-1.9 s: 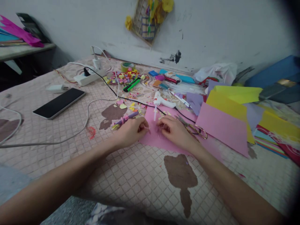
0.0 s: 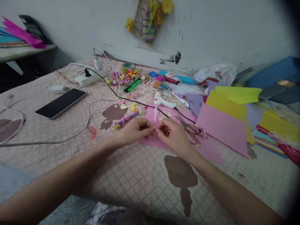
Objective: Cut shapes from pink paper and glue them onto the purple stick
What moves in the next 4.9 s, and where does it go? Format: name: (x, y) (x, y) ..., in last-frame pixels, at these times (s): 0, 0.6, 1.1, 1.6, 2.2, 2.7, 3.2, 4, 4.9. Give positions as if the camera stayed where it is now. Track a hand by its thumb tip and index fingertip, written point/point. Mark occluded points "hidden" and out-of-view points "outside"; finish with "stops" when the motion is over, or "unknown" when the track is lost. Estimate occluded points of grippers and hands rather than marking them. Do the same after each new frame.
small pink paper piece: (155, 129) (154, 128) (146, 120) (143, 113) (142, 105) (143, 112) (145, 116) stops
left hand: (156, 131)/(154, 133) (152, 128)/(153, 131) (144, 122)/(146, 123) (143, 112)/(141, 116) (142, 106)/(138, 116) (143, 111)/(139, 120) (146, 117)/(140, 125) (147, 117)/(143, 125) (143, 115)/(140, 114)
right hand: (159, 130)/(158, 132) (158, 130)/(160, 132) (166, 125)/(167, 127) (166, 103)/(163, 100) (147, 105)/(143, 106) (146, 110)/(143, 114) (149, 115)/(146, 119) (146, 112)/(150, 120) (148, 114)/(147, 113)

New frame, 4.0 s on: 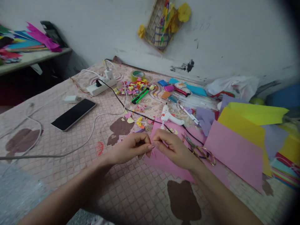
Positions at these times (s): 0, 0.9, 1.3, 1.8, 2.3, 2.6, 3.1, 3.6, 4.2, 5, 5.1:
left hand: (154, 147)/(149, 153) (150, 145)/(148, 143) (149, 148)/(148, 147) (148, 150)/(153, 149) (151, 146)/(147, 145) (152, 145)/(147, 145) (155, 147)/(148, 147) (156, 148)/(148, 148) (154, 143)/(148, 146) (155, 143)/(155, 145) (154, 143)/(156, 145)
right hand: (153, 142)/(157, 150) (156, 146)/(155, 143) (154, 148)/(154, 144) (154, 150)/(153, 147) (153, 148)/(154, 148) (153, 147)/(154, 149) (153, 148)/(157, 147) (154, 149)/(157, 147) (158, 137)/(160, 140) (174, 130)/(174, 132) (175, 129)/(172, 125)

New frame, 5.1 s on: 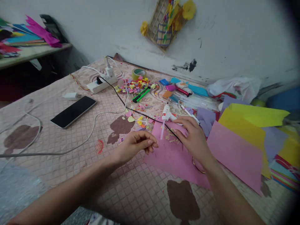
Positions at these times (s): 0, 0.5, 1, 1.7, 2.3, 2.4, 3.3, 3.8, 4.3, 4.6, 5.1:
left hand: (155, 142)/(157, 145) (157, 142)/(155, 150) (157, 143)/(155, 152) (159, 148)/(154, 156) (158, 145)/(155, 154) (158, 146)/(155, 154) (160, 150)/(153, 158) (158, 148)/(154, 155) (155, 146)/(155, 149) stops
right hand: (176, 129)/(173, 125) (158, 142)/(156, 144) (160, 141)/(161, 147) (157, 145)/(159, 152) (161, 140)/(165, 150) (163, 139)/(167, 149) (160, 149)/(159, 153) (159, 147)/(158, 149) (160, 148)/(159, 146) stops

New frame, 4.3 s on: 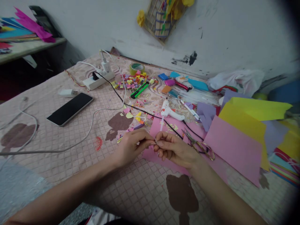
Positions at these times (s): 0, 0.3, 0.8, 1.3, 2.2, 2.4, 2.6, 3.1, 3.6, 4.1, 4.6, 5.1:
left hand: (153, 142)/(153, 144) (153, 143)/(154, 145) (153, 142)/(154, 143) (153, 140)/(153, 145) (154, 140)/(151, 146) (153, 140)/(152, 147) (154, 140)/(151, 147) (156, 142)/(153, 149) (157, 140)/(154, 148) (157, 140)/(153, 148) (159, 143)/(154, 150) (159, 144)/(158, 149)
right hand: (158, 143)/(158, 141) (157, 144)/(158, 142) (158, 144)/(157, 142) (157, 143)/(157, 141) (156, 142)/(157, 140) (155, 141)/(157, 140) (156, 136)/(156, 139) (157, 141)/(156, 146) (161, 136)/(165, 146) (159, 142)/(157, 145) (160, 142)/(158, 146) (167, 134)/(171, 143)

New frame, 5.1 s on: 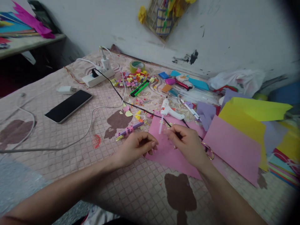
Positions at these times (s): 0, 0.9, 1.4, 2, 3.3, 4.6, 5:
white hot glue gun: (168, 110) (168, 110) (168, 110) (168, 110) (168, 110) (181, 106) (191, 108)
small pink paper piece: (157, 143) (157, 140) (155, 142) (156, 141) (146, 140) (153, 144) (151, 144)
left hand: (159, 143)/(157, 147) (158, 141)/(155, 147) (158, 141)/(153, 147) (159, 142)/(154, 149) (143, 141)/(141, 149) (150, 148)/(152, 150) (152, 143)/(152, 145)
right hand: (166, 132)/(171, 142) (162, 141)/(159, 145) (157, 142)/(156, 144) (158, 141)/(158, 146) (175, 119)/(174, 113) (183, 114)/(183, 104) (182, 118)/(182, 116)

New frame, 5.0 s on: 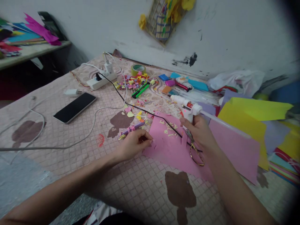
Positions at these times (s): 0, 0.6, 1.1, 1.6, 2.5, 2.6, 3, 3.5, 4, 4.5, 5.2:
white hot glue gun: (188, 108) (173, 119) (163, 129) (158, 129) (156, 131) (156, 131) (157, 132) (156, 133) (162, 129) (165, 129) (167, 128)
small pink paper piece: (152, 142) (122, 125) (117, 130) (120, 128) (128, 128) (128, 128) (128, 128) (128, 128) (119, 127) (118, 131) (119, 133)
left hand: (152, 142)/(152, 143) (124, 125)/(123, 127) (117, 131)/(116, 133) (121, 128)/(119, 132) (129, 129)/(127, 133) (129, 129)/(127, 133) (128, 130)/(127, 133) (129, 130)/(127, 133) (119, 128)/(116, 131) (116, 132)/(117, 135) (117, 134)/(118, 137)
right hand: (181, 118)/(181, 116) (173, 131)/(170, 128) (167, 139)/(169, 140) (161, 140)/(159, 136) (159, 141)/(157, 139) (159, 141)/(156, 138) (159, 142)/(156, 138) (159, 142)/(157, 138) (163, 139)/(159, 138) (165, 140)/(165, 141) (166, 139)/(166, 142)

